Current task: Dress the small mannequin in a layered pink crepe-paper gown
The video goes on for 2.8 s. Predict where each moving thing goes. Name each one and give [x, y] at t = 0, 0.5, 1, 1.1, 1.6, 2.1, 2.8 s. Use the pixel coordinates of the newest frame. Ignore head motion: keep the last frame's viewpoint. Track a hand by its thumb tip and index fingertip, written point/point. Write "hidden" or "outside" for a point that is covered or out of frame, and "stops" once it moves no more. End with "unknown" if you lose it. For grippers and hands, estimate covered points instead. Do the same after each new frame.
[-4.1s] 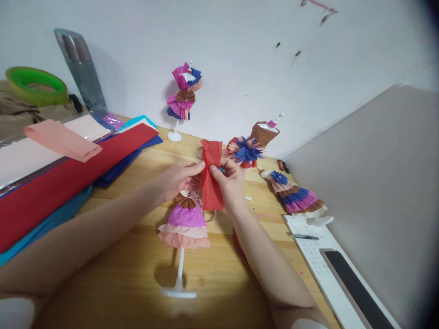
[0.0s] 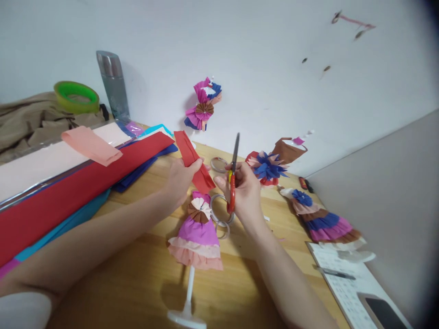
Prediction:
folded red crepe-paper strip: [193, 162] [197, 166] [198, 166] [197, 165] [179, 147] [182, 148] [185, 148]
scissors with red and yellow handles: [233, 176] [228, 183] [233, 182] [234, 181] [224, 189] stops
left hand: [202, 159]/[204, 160] [211, 165]/[212, 171] [216, 176]/[213, 173] [215, 175]/[212, 172] [197, 151]/[190, 149] [202, 153]/[195, 151] [205, 156]/[198, 153]
right hand: [212, 180]/[225, 171] [212, 184]/[220, 178] [214, 183]/[222, 176] [216, 182]/[223, 175] [233, 189]/[211, 194] [228, 186]/[209, 194] [224, 181]/[211, 193]

